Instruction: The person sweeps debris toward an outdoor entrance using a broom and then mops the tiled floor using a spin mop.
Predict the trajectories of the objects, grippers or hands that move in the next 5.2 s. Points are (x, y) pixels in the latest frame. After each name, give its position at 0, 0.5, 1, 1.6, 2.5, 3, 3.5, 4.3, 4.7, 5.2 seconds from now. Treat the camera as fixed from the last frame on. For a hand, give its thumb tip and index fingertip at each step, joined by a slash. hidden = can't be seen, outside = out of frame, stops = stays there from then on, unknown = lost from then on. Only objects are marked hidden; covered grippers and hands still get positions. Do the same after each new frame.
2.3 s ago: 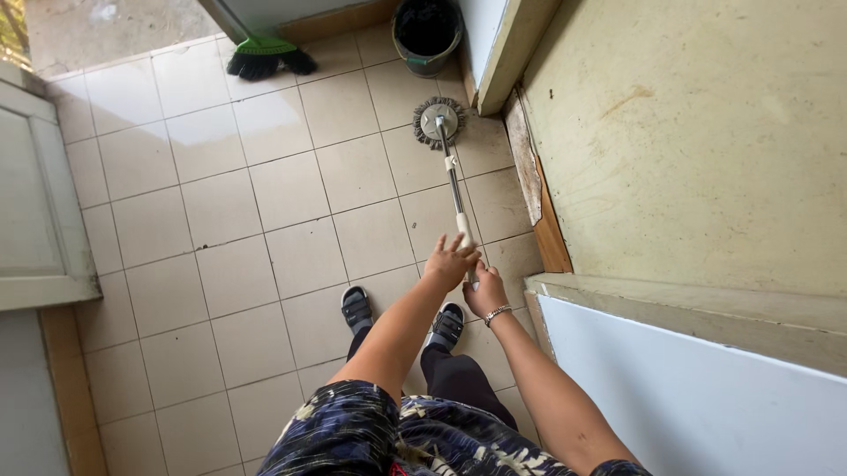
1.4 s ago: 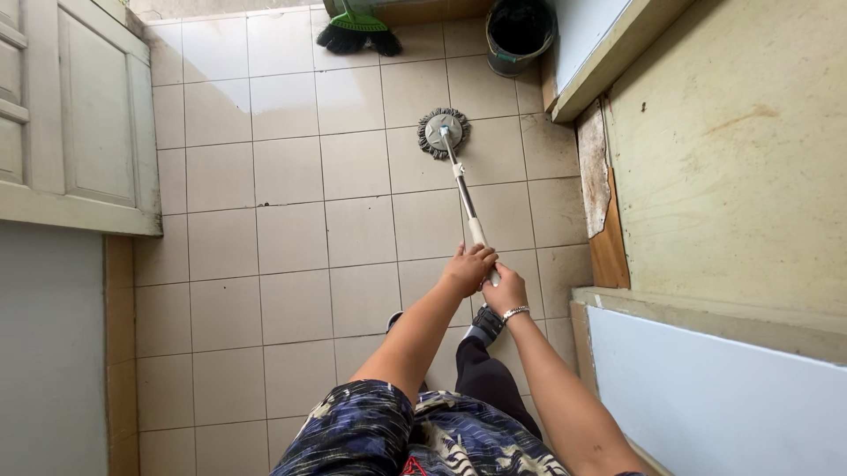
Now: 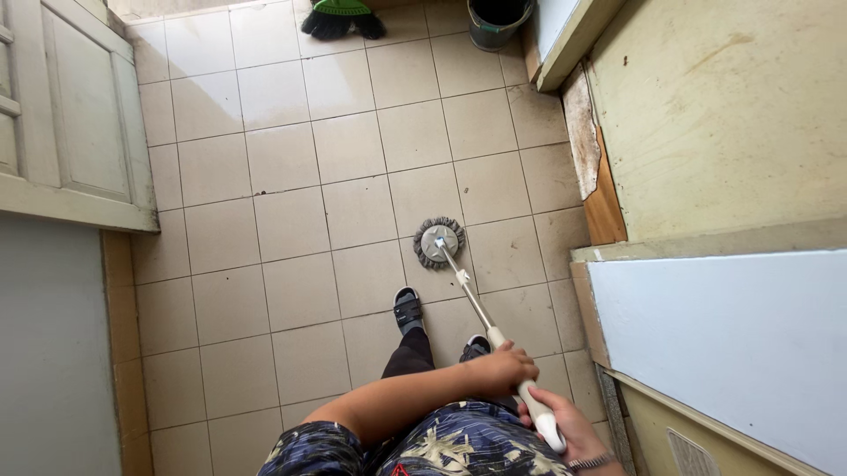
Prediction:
spin mop with round gray head: (463, 278) (455, 237) (465, 301) (384, 311) (365, 340) (331, 274) (308, 370) (231, 345) (194, 275) (202, 356)
left hand: (516, 392)/(530, 382) (488, 334)/(500, 314) (511, 397)/(519, 386) (426, 418)/(436, 397) (409, 460)/(419, 438) (367, 371)/(378, 344) (358, 474)/(366, 453) (277, 457)/(284, 440) (242, 374)/(252, 340) (264, 448)/(263, 430)
right hand: (533, 387)/(521, 401) (503, 335)/(493, 343) (529, 404)/(517, 413) (450, 418)/(439, 428) (435, 452)/(424, 460) (385, 358)/(381, 367) (385, 452)/(379, 471) (295, 456)/(290, 470) (260, 351)/(256, 364) (284, 441)/(281, 460)

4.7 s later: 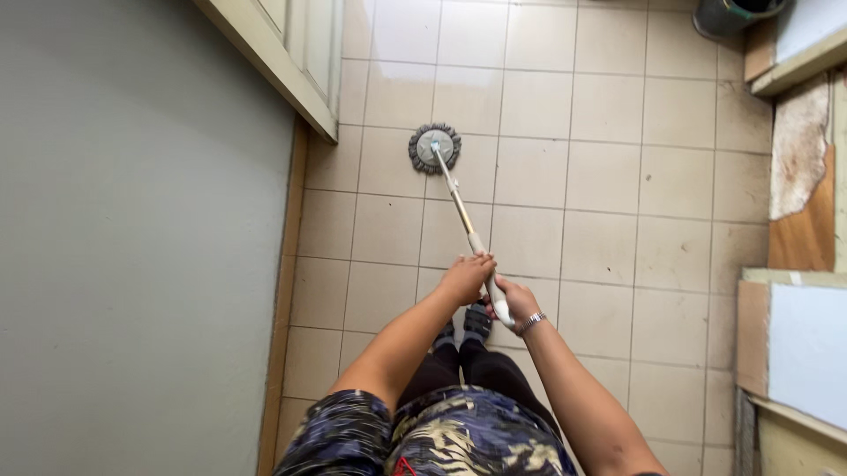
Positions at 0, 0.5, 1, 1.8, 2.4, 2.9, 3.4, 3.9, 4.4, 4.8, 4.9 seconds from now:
spin mop with round gray head: (453, 186) (455, 264) (385, 175) (320, 210) (309, 271) (357, 269) (465, 229) (521, 295) (525, 208) (523, 281) (511, 260)
left hand: (476, 293)/(493, 263) (513, 366)/(518, 349) (402, 280)/(423, 249) (358, 289)/(365, 280) (377, 352)/(379, 347) (407, 370)/(418, 370) (473, 321)/(481, 324) (526, 405)/(541, 407) (523, 309)/(533, 305) (529, 409)/(543, 404) (516, 384)/(529, 380)
right hand: (499, 276)/(488, 288) (533, 365)/(524, 382) (426, 261)/(418, 271) (362, 295)/(356, 302) (353, 383)/(359, 363) (405, 396)/(410, 382) (471, 350)/(475, 342) (545, 446)/(563, 433) (532, 332)/(541, 320) (543, 432)/(555, 413) (527, 405)/(537, 394)

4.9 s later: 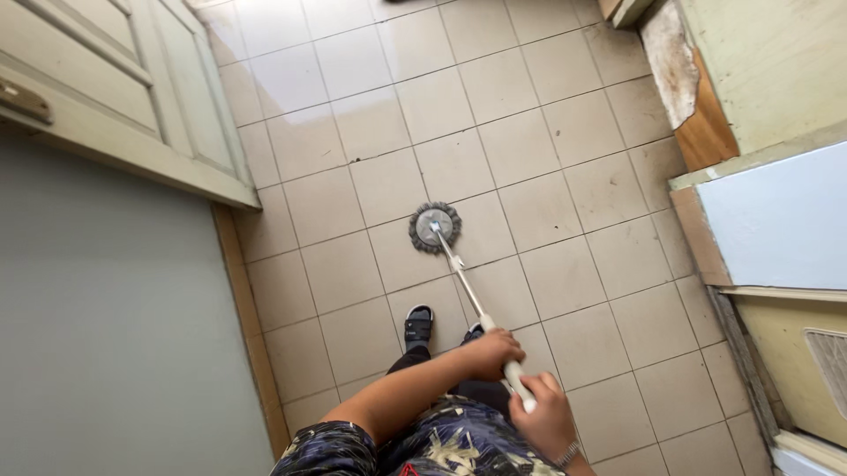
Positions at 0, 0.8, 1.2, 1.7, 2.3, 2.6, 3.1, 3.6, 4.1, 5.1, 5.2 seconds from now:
spin mop with round gray head: (457, 263) (484, 286) (483, 198) (578, 288) (557, 196) (603, 279) (556, 158) (613, 258) (599, 163) (656, 162) (660, 164)
left hand: (506, 376)/(516, 367) (517, 430)/(535, 421) (507, 302)/(521, 289) (631, 426)/(651, 412) (595, 301)/(609, 287) (673, 419)/(685, 401) (584, 277)/(600, 263) (693, 411)/(714, 405) (628, 285)/(642, 274) (684, 273)/(694, 257) (690, 273)/(702, 263)
right hand: (516, 395)/(522, 380) (529, 433)/(542, 419) (524, 316)/(530, 310) (666, 435)/(671, 422) (606, 302)/(611, 297) (692, 416)/(698, 408) (598, 274)/(609, 262) (691, 417)/(710, 408) (647, 283)/(640, 285) (708, 275)/(702, 271) (714, 278)/(708, 282)

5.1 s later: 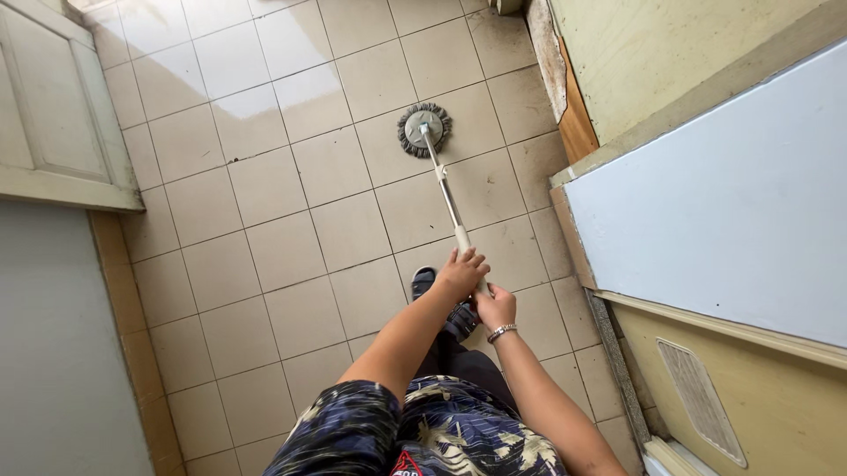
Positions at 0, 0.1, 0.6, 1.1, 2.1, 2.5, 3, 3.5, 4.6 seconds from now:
spin mop with round gray head: (441, 173) (445, 175) (486, 247) (479, 143) (515, 120) (533, 209) (479, 97) (500, 228) (425, 277)
left hand: (478, 285)/(490, 269) (482, 285)/(495, 275) (518, 402)/(539, 401) (489, 272)/(519, 259) (517, 232)/(545, 211) (602, 325)/(619, 308) (516, 202)/(530, 176) (591, 334)/(600, 318) (492, 378)/(504, 366)
right hand: (476, 290)/(476, 286) (480, 293)/(481, 297) (533, 405)/(543, 393) (504, 273)/(517, 262) (538, 238)/(546, 227) (621, 339)/(624, 321) (528, 197)/(527, 187) (602, 344)/(597, 331) (509, 393)/(511, 373)

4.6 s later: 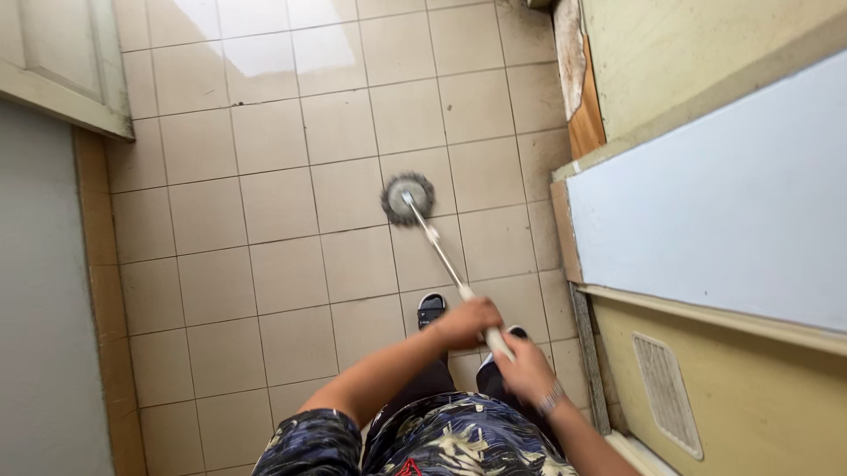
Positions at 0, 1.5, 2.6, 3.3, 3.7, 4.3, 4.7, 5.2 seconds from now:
spin mop with round gray head: (431, 234) (551, 349) (470, 342) (396, 348) (345, 232) (354, 299) (253, 211) (212, 292)
left hand: (484, 340)/(499, 328) outside (524, 456)/(534, 439) (464, 455)/(471, 436) (403, 314)/(413, 296) (444, 386)/(451, 373) (334, 295)/(338, 276) (294, 380)/(301, 361)
right hand: (500, 355)/(502, 339) outside (536, 474)/(535, 454) (474, 464)/(473, 445) (398, 328)/(403, 318) (455, 381)/(452, 365) (327, 293)/(332, 287) (283, 383)/(293, 379)

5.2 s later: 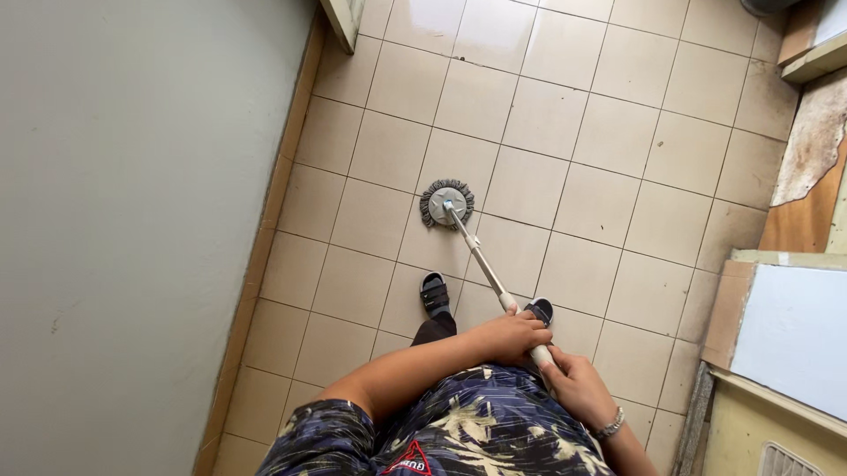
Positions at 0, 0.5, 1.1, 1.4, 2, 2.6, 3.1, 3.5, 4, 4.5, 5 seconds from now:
spin mop with round gray head: (472, 243) (426, 156) (425, 206) (390, 149) (329, 125) (295, 157) (301, 139) (327, 213) (415, 216) (428, 273) (420, 194)
left hand: (527, 359)/(540, 344) (458, 258)/(474, 237) (493, 277)/(497, 265) (442, 239)/(447, 218) (387, 209)/(394, 198) (372, 248)/(376, 231) (370, 229)/(373, 220) (419, 304)/(427, 293) (455, 306)/(468, 298) (453, 402)/(469, 388) (407, 302)/(435, 292)
right hand: (539, 362)/(535, 359) (466, 261)/(473, 266) (499, 275)/(497, 283) (446, 238)/(452, 239) (375, 211)/(382, 220) (358, 239)/(364, 249) (351, 238)/(363, 239) (412, 311)/(418, 308) (447, 320)/(451, 307) (462, 400)/(470, 388) (418, 303)/(432, 294)

